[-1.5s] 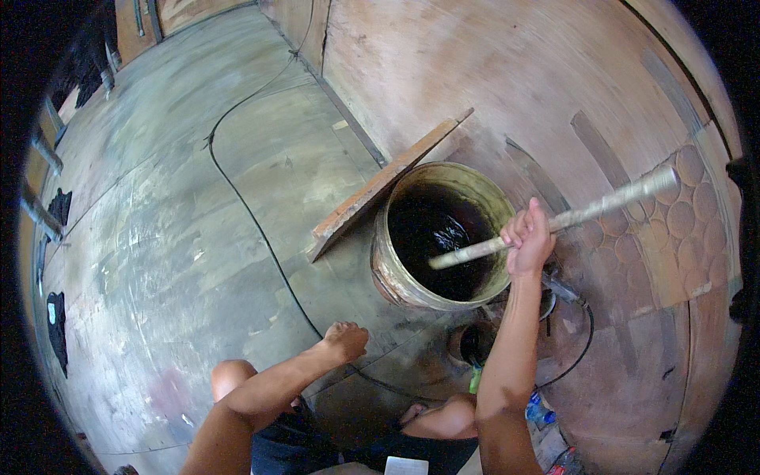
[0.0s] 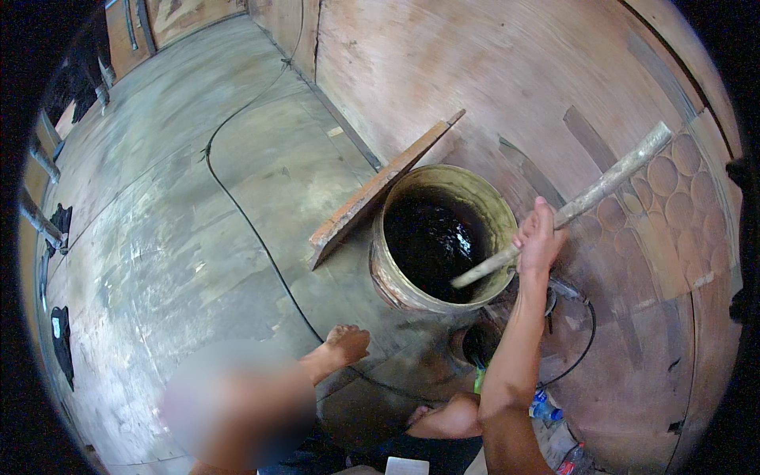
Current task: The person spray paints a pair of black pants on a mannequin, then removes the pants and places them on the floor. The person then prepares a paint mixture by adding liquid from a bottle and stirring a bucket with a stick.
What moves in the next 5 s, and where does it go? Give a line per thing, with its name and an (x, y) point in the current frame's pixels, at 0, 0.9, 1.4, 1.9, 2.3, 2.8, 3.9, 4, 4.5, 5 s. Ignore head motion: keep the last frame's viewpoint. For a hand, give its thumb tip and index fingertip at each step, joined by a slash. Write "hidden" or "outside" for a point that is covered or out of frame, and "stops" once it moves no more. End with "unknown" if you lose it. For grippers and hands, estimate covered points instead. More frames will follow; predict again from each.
long gray stirring stick: (565, 216) (557, 221) (560, 218) (567, 220) (557, 222) (562, 220) (571, 224) (556, 232) (553, 234) (548, 233)

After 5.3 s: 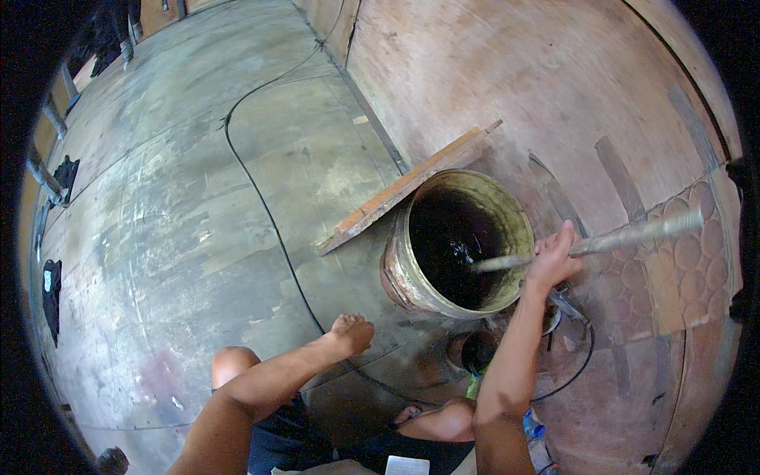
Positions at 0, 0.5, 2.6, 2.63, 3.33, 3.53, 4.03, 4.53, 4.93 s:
long gray stirring stick: (587, 247) (583, 254) (570, 245) (574, 243) (584, 253) (566, 252) (553, 250) (561, 250) (564, 260)

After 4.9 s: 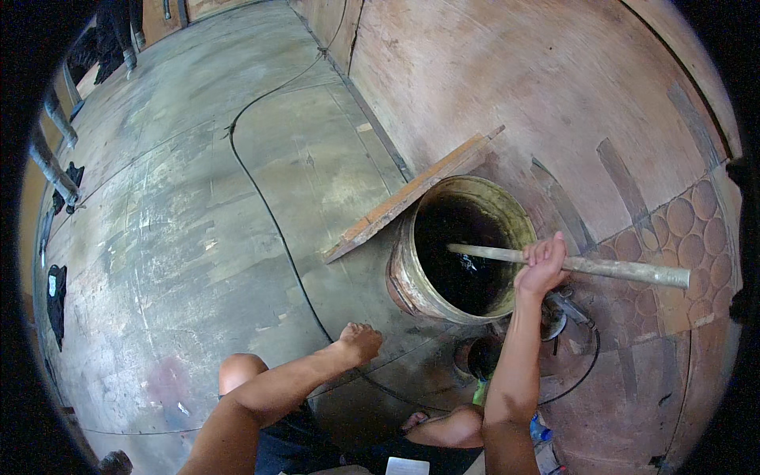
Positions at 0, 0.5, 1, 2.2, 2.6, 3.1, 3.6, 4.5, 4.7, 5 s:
long gray stirring stick: (569, 264) (568, 261) (568, 257) (586, 248) (576, 250) (581, 250) (581, 248) (573, 256) (592, 255) (572, 257)
right hand: (565, 230)/(554, 253) (564, 229)/(555, 252) (564, 226)/(554, 250) (573, 224)/(564, 246) (564, 225)/(555, 247) (569, 226)/(562, 252) (567, 226)/(561, 249) (567, 229)/(558, 254) (583, 232)/(573, 250) (566, 231)/(557, 253)

